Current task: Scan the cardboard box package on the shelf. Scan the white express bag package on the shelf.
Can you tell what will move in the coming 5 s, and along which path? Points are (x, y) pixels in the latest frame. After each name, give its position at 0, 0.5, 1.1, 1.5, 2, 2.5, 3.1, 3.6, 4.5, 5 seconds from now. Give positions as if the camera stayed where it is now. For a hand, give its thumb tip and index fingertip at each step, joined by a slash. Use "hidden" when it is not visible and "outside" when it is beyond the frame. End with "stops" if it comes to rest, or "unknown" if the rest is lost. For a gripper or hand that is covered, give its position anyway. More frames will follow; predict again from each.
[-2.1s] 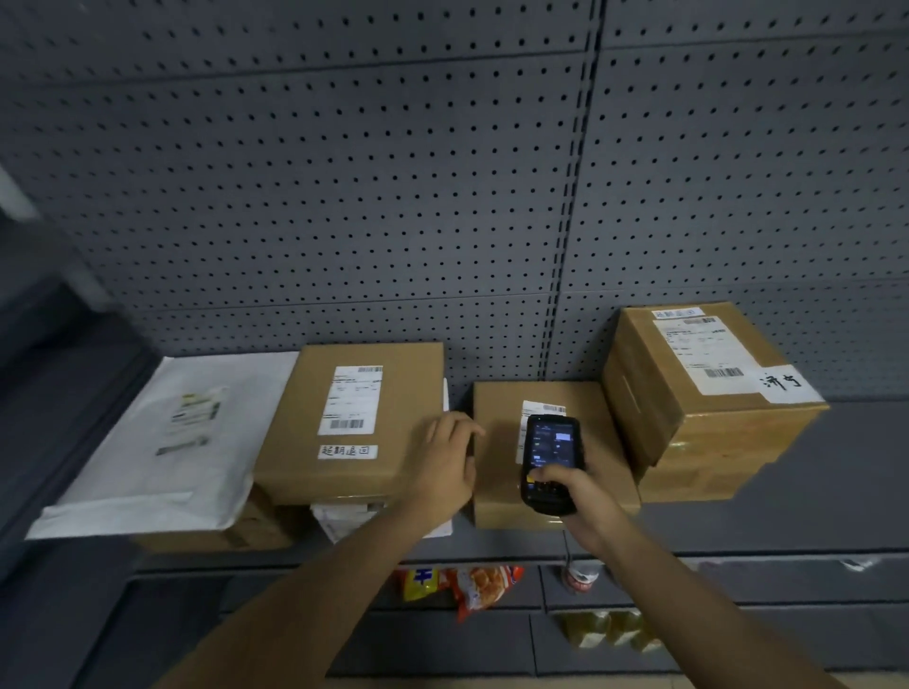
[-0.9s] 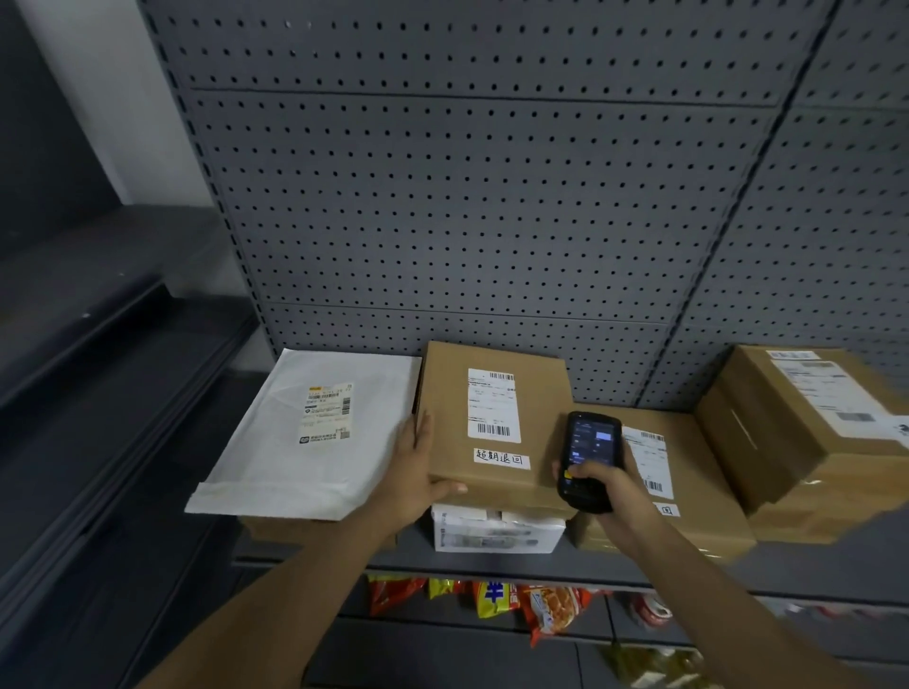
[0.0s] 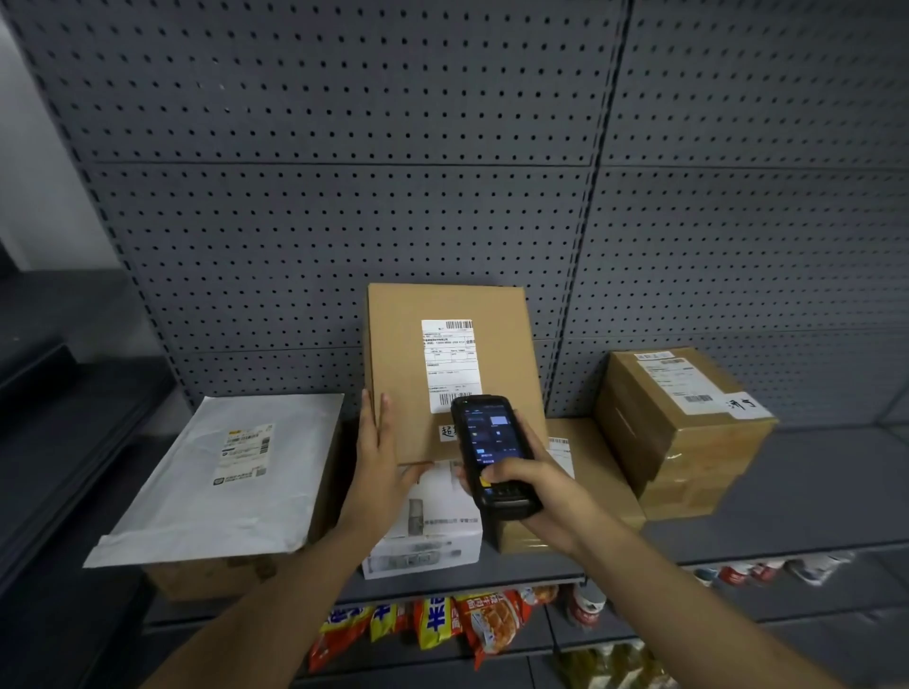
black handheld scanner: (496, 453) (487, 474) (461, 484) (452, 486) (490, 488) (614, 487) (655, 484) (627, 466) (459, 494) (469, 508)
flat brown cardboard box: (452, 369) (443, 373) (432, 377) (421, 377) (449, 392) (523, 420) (566, 443) (557, 445) (568, 443) (568, 443)
white cardboard box: (429, 523) (429, 523) (429, 523) (429, 523) (429, 523) (429, 523) (429, 523) (429, 523) (398, 474) (404, 469)
left hand: (434, 461)/(379, 393) (421, 468)/(374, 400) (405, 475)/(356, 403) (396, 477)/(342, 400) (429, 481)/(374, 409) (507, 491)/(457, 418) (575, 495)/(518, 440) (542, 515)/(505, 453) (361, 554)/(365, 496) (395, 540)/(358, 472)
right hand: (481, 487)/(480, 414) (469, 511)/(470, 432) (442, 520)/(445, 442) (434, 525)/(438, 445) (462, 523)/(489, 449) (579, 507)/(615, 461) (643, 511)/(649, 464) (614, 500)/(622, 443) (438, 527)/(462, 465) (455, 543)/(473, 488)

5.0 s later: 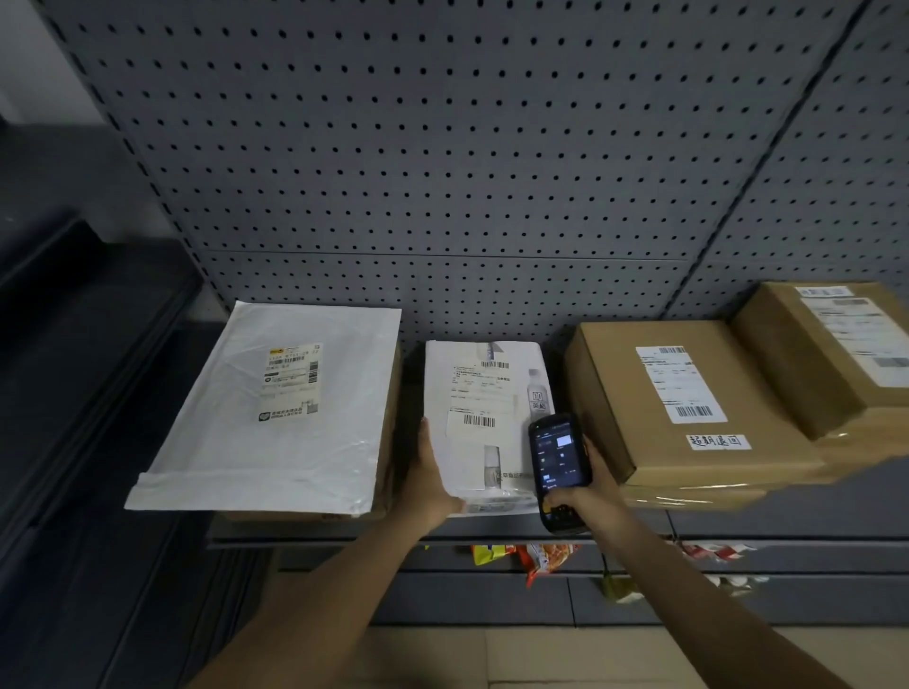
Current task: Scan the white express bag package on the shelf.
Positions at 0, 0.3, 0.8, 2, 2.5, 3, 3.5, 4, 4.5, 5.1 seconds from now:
black handheld scanner: (560, 469) (564, 471) (610, 465) (586, 530) (574, 541) (561, 544) (558, 501) (749, 486) outside outside
white cardboard box: (487, 422) (491, 430) (516, 424) (511, 338) (507, 334) (496, 328) (509, 344) (576, 350) (704, 352) (721, 369)
left hand: (471, 496)/(426, 413) (470, 504)/(423, 415) (493, 494)/(422, 402) (451, 448)/(400, 379) (456, 456)/(400, 383) (457, 456)/(395, 379) (459, 464)/(400, 373) (517, 474)/(467, 350) (678, 458)/(624, 326) (753, 456)/(691, 349)
right hand: (544, 510)/(562, 441) (548, 510)/(568, 440) (584, 510)/(607, 431) (559, 587)/(541, 448) (540, 596)/(536, 457) (533, 609)/(525, 455) (518, 573)/(539, 432) (686, 527)/(764, 427) (873, 484)/outside (900, 452)/(908, 384)

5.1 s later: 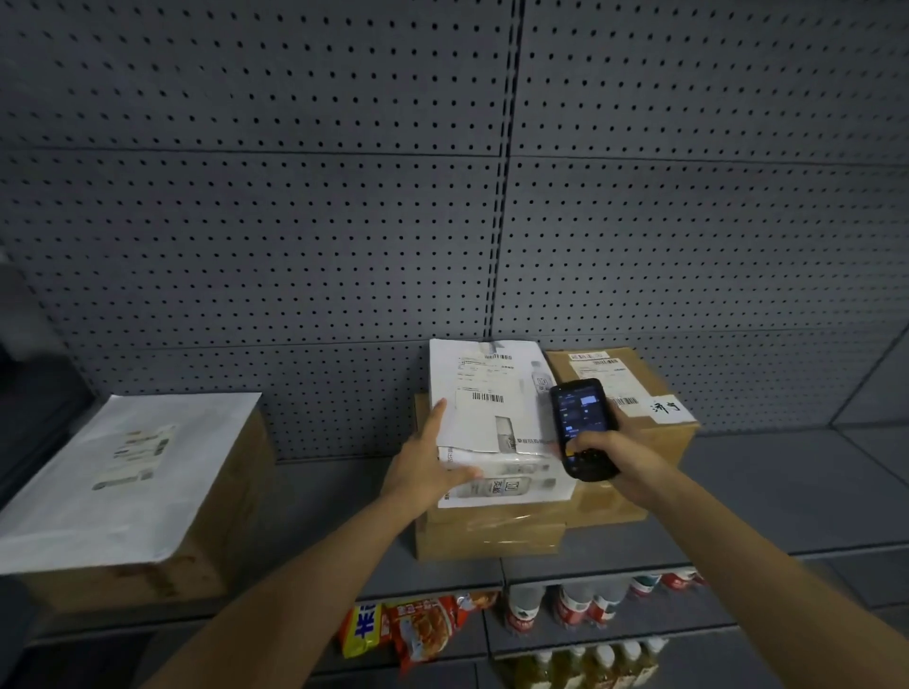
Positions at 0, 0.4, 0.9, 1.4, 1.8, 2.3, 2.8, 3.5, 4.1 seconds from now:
black handheld scanner: (585, 428) (526, 388) (256, 411) (165, 462) (160, 494) (170, 490) (125, 448) (13, 433) (17, 454)
white express mailer bag: (128, 476) (128, 476) (128, 476) (141, 476) (161, 479) (171, 470) (166, 406) (159, 355) (161, 363)
left hand: (483, 472)/(440, 395) (433, 473)/(407, 405) (169, 470)/(177, 435) outside/(6, 480) (1, 511)/(7, 504) (28, 494)/(34, 478) (27, 444)/(22, 422) outside outside
right hand: (567, 453)/(577, 406) (503, 422)/(520, 364) (228, 455)/(266, 371) (131, 505)/(167, 436) (130, 529)/(166, 473) (133, 523)/(173, 468) (89, 483)/(120, 419) outside/(10, 390) outside/(19, 407)

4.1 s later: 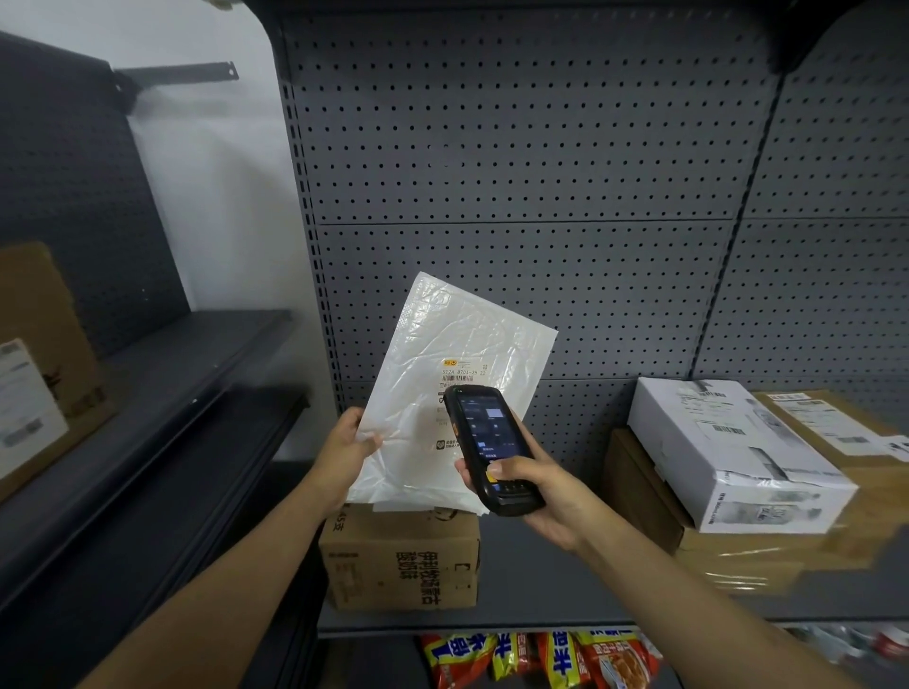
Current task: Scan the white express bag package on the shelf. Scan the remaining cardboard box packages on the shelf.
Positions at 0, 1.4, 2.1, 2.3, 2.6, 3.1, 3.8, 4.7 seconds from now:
black handheld scanner: (493, 448) (609, 464) (842, 422) (893, 449) outside outside (897, 436) (487, 479)
white express mailer bag: (449, 391) (585, 364) (685, 335) (709, 344) (721, 427) (710, 432) (705, 439) (720, 423)
printed brown cardboard carton: (402, 551) (402, 551) (402, 551) (402, 551) (402, 551) (402, 551) (402, 551) (405, 500)
left hand: (382, 437)/(384, 421) (513, 401)/(514, 388) (670, 332)/(670, 319) (702, 349)/(700, 335) (722, 435)/(714, 428) (703, 435)/(711, 436) (676, 439)/(633, 431) (401, 495)/(387, 467)
right hand: (483, 478)/(469, 414) (588, 488)/(589, 431) (832, 436)/(807, 396) (878, 454)/(860, 419) outside outside/(870, 478) (873, 450)/(875, 405) (470, 493)/(480, 456)

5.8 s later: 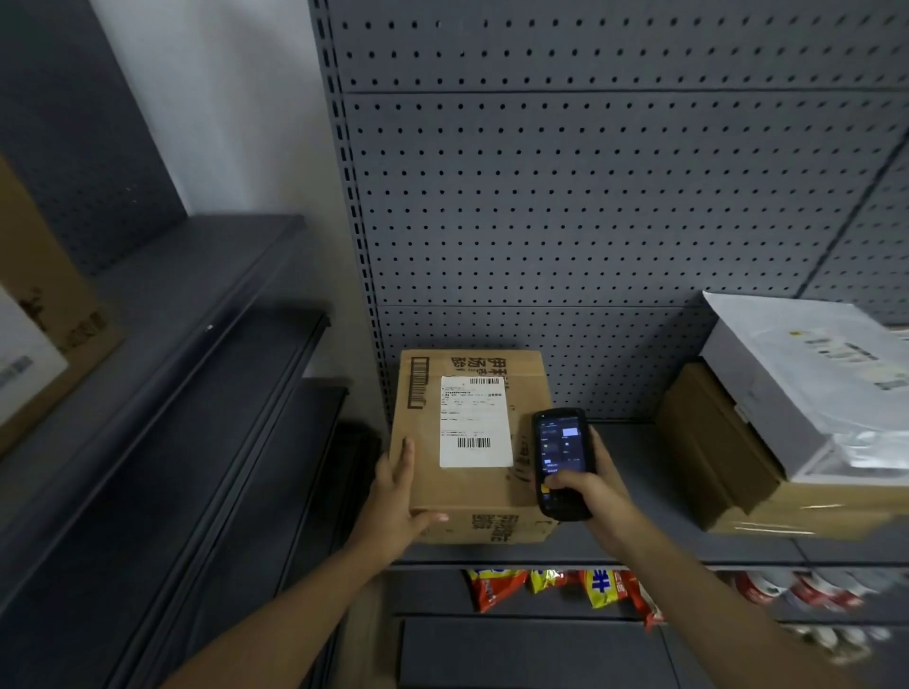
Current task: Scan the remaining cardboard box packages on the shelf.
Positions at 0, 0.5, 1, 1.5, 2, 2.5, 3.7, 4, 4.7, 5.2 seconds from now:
black handheld scanner: (564, 462) (783, 561) outside outside outside outside (793, 517) (761, 495) (755, 486) (751, 482)
printed brown cardboard carton: (472, 440) (649, 465) (837, 509) (822, 516) (778, 507) (745, 492) (683, 453) (679, 454) (676, 443) (668, 439)
left hand: (449, 510)/(400, 430) (570, 567)/(522, 468) (661, 610)/(644, 527) (649, 620)/(614, 534) (630, 618)/(581, 520) (610, 612)/(578, 518) (636, 524)/(570, 434) (640, 511)/(569, 433) (649, 498)/(586, 424) (643, 495)/(582, 422)
right hand: (546, 487)/(561, 423) (766, 613)/(782, 485) outside outside outside outside (770, 558)/(780, 467) (752, 539)/(754, 449) (752, 527)/(742, 458) (746, 519)/(736, 450)

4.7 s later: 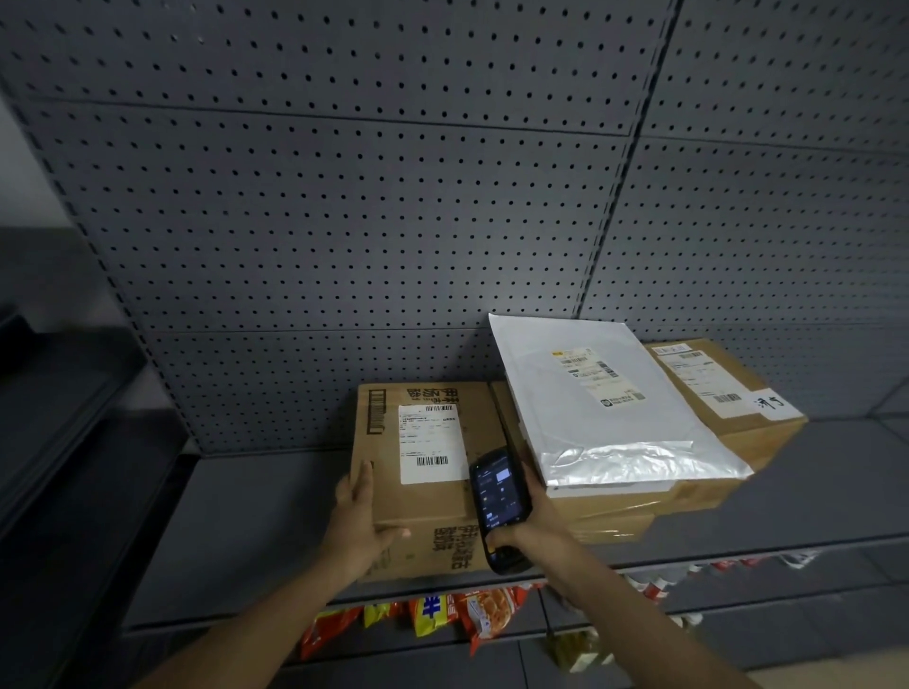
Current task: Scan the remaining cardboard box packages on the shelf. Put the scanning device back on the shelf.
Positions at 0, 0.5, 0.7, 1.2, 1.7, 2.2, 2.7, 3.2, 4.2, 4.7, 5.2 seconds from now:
black handheld scanner: (501, 507) (499, 503) (500, 501) (495, 503) (470, 484) (581, 419) outside outside outside outside outside
printed brown cardboard carton: (430, 469) (427, 465) (426, 465) (424, 467) (414, 479) (437, 477) (437, 477) hidden hidden hidden hidden
left hand: (411, 527)/(358, 453) (408, 524)/(358, 451) (408, 523)/(357, 449) (407, 531)/(360, 451) (381, 498)/(369, 459) (466, 410)/(467, 373) (891, 501)/(894, 457) outside outside outside outside
right hand: (486, 551)/(500, 478) (483, 543)/(496, 470) (485, 543)/(498, 467) (476, 543)/(492, 477) (447, 522)/(472, 445) (554, 445)/(569, 390) outside outside outside outside outside

